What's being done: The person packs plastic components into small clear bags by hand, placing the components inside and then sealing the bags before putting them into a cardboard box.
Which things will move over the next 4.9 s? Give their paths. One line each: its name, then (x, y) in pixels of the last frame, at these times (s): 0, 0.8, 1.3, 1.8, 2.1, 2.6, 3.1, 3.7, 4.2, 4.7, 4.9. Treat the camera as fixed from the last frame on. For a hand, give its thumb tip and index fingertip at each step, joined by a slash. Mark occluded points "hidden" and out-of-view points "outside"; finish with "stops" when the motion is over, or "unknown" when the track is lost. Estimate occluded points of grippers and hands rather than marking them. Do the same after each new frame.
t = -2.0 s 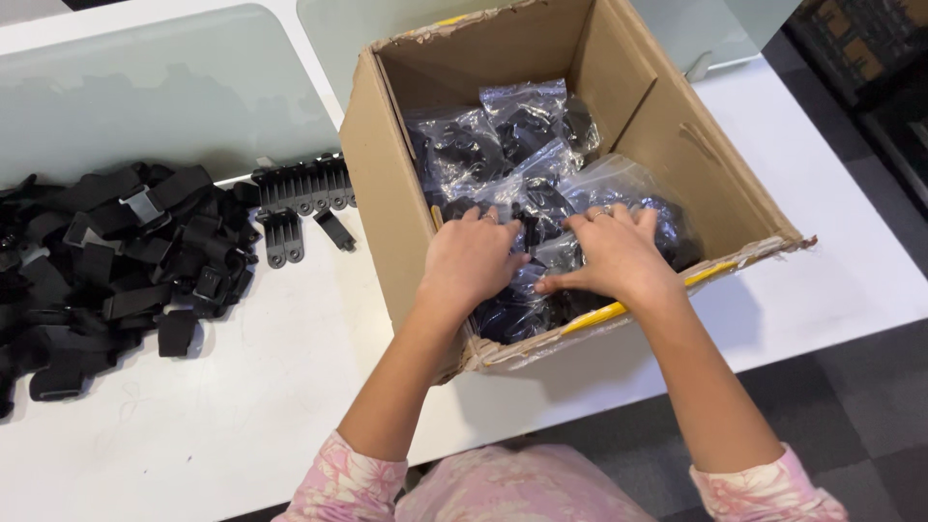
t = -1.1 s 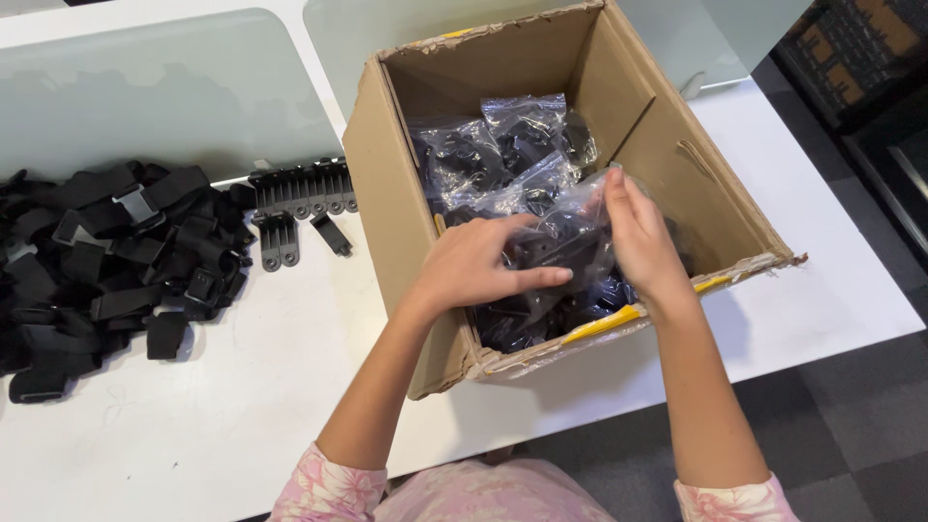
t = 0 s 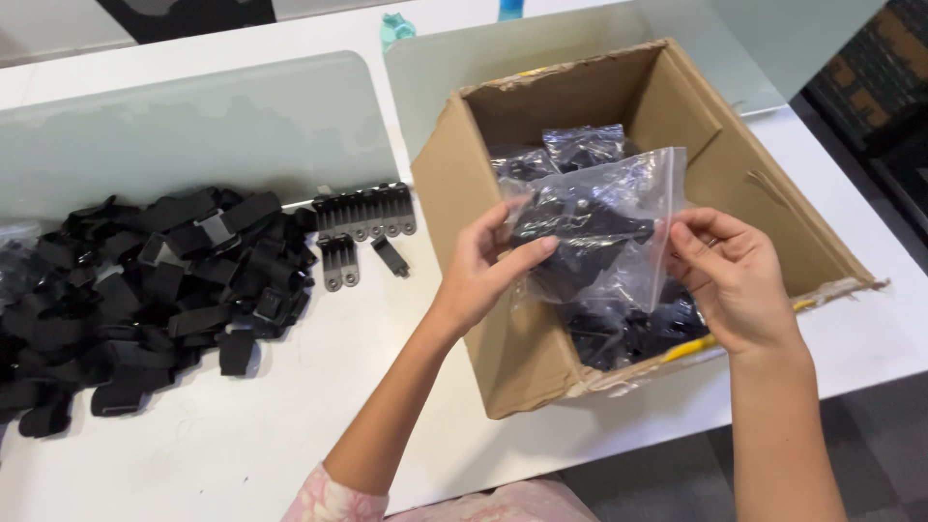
clear zip bag of black plastic parts: (594, 232) (363, 340) (329, 364) (336, 358) (339, 348) (328, 345) (339, 350) (309, 349) (272, 345) (257, 363) (259, 364)
left hand: (546, 246)/(538, 203) (339, 331)/(346, 323) (323, 346)/(323, 351) (320, 348)/(326, 350) (319, 355)/(318, 353) (305, 352)/(305, 355) (308, 349)/(309, 353) (274, 350)/(296, 344) (245, 364)/(263, 348) (234, 369)/(271, 350) (241, 367)/(281, 347)
right hand: (681, 232)/(676, 223) (364, 327)/(368, 312) (326, 358)/(342, 337) (332, 348)/(346, 333) (344, 324)/(352, 319) (340, 325)/(331, 322) (348, 361)/(344, 341) (316, 331)/(308, 324) (278, 332)/(272, 322) (238, 365)/(236, 341) (237, 363)/(233, 343)

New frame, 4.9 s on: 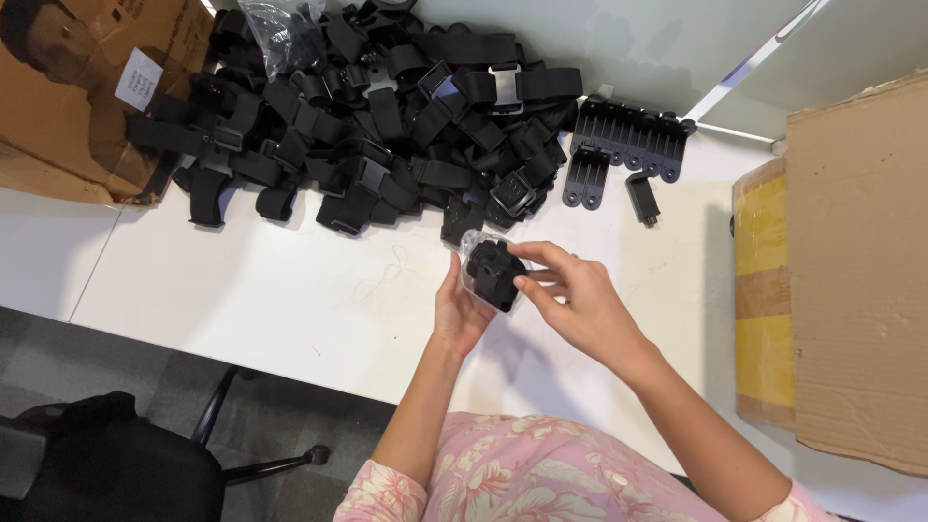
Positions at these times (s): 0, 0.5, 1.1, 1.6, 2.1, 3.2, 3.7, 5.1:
clear zip bag of black plastic parts: (492, 271) (485, 268) (509, 293) (514, 282) stops
left hand: (452, 256)/(491, 250) (452, 256)/(486, 251) (475, 265)/(460, 238) (474, 278)/(475, 268) (483, 280)/(487, 269) (498, 282)/(490, 263) (496, 273)/(492, 271) (515, 278)/(513, 274)
right hand: (519, 282)/(512, 252) (501, 313)/(511, 294) (536, 282)/(531, 279) (564, 276)/(558, 269) (565, 272)/(563, 262) (567, 271)/(559, 261) (559, 269)/(561, 267) (534, 277)/(535, 268)

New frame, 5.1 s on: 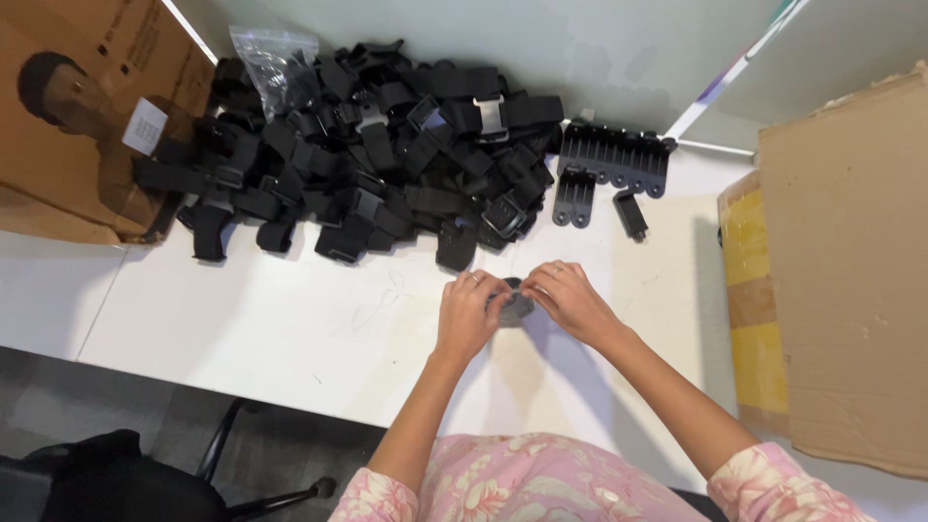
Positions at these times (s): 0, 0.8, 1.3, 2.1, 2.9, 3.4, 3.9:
clear zip bag of black plastic parts: (512, 300) (513, 309) (491, 312) (407, 276) (299, 241) (216, 113) (244, 94)
left hand: (507, 297)/(504, 294) (504, 297)/(497, 300) (481, 296)/(464, 302) (357, 295)/(412, 272) (269, 252)/(306, 243) (161, 133)/(228, 135) (289, 139)/(296, 138)
right hand: (524, 296)/(526, 287) (519, 299)/(528, 292) (492, 299)/(525, 288) (394, 258)/(425, 254) (440, 242)/(431, 225) (465, 235)/(452, 212) (492, 223)/(481, 198)

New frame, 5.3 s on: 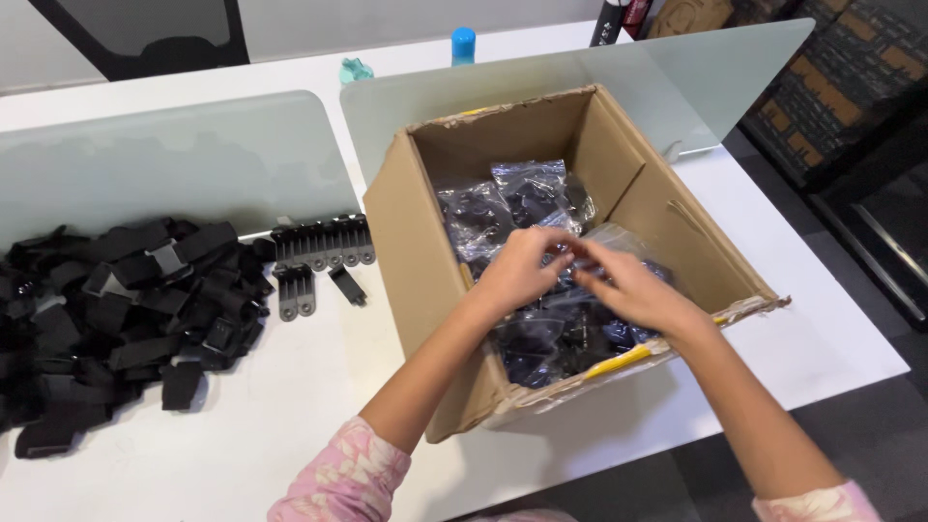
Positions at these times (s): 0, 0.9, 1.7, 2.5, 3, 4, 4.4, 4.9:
clear zip bag of black plastic parts: (568, 287) (600, 291) (571, 268) (522, 240) (263, 342) (239, 387) (249, 373) (243, 371)
left hand: (572, 257)/(581, 242) (601, 254)/(595, 250) (559, 247)/(558, 243) (501, 219)/(500, 202) (268, 340)/(266, 329) (217, 380)/(217, 374) (236, 381)/(244, 364) (231, 386)/(236, 355)
right hand: (575, 278)/(564, 244) (624, 242)/(619, 244) (589, 275)/(593, 263) (526, 247)/(535, 221) (262, 363)/(271, 346) (258, 356)/(259, 351) (248, 360)/(257, 353) (256, 353)/(245, 350)

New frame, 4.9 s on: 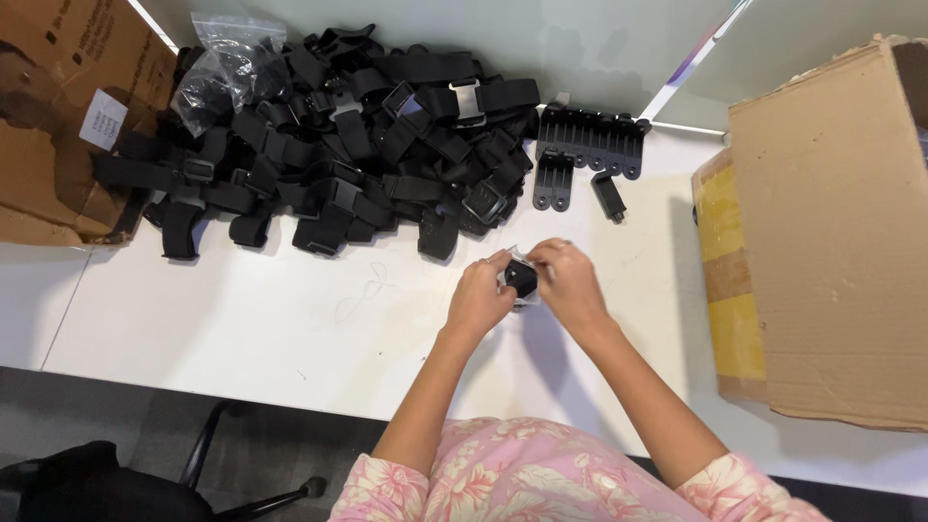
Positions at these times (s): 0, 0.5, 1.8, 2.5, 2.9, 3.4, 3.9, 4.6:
clear zip bag of black plastic parts: (519, 278) (513, 285) (491, 282) (488, 276) (488, 278) (481, 273) (490, 272) (481, 300)
left hand: (503, 289)/(508, 256) (463, 259)/(462, 251) (475, 268)/(483, 270) (463, 257)/(481, 259) (458, 257)/(479, 257) (456, 258)/(472, 253) (464, 252)/(481, 257) (479, 266)/(492, 271)
right hand: (542, 266)/(531, 259) (520, 278)/(524, 265) (501, 281)/(503, 274) (516, 269)/(502, 263) (521, 264)/(515, 252) (518, 288)/(512, 277) (505, 311)/(501, 301) (510, 278)/(513, 278)

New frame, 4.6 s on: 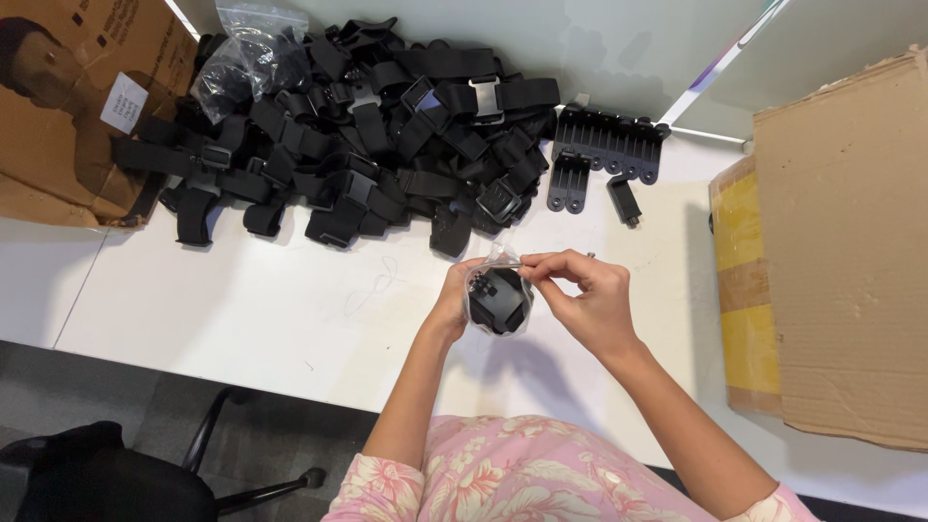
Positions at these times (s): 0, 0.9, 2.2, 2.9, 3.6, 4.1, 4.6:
clear zip bag of black plastic parts: (497, 294) (517, 273) (519, 254) (514, 258) (509, 265) stops
left hand: (495, 261)/(508, 266) (480, 242)/(503, 247) (479, 231)/(525, 237) (483, 237)/(513, 233) (478, 246)/(509, 245) (491, 248)/(511, 251) (480, 238)/(510, 242)
right hand: (530, 273)/(533, 273) (552, 265)/(543, 253) (543, 267)/(543, 253) (508, 274)/(518, 259) (510, 259)/(515, 242) (518, 263)/(526, 246) (513, 269)/(527, 256)

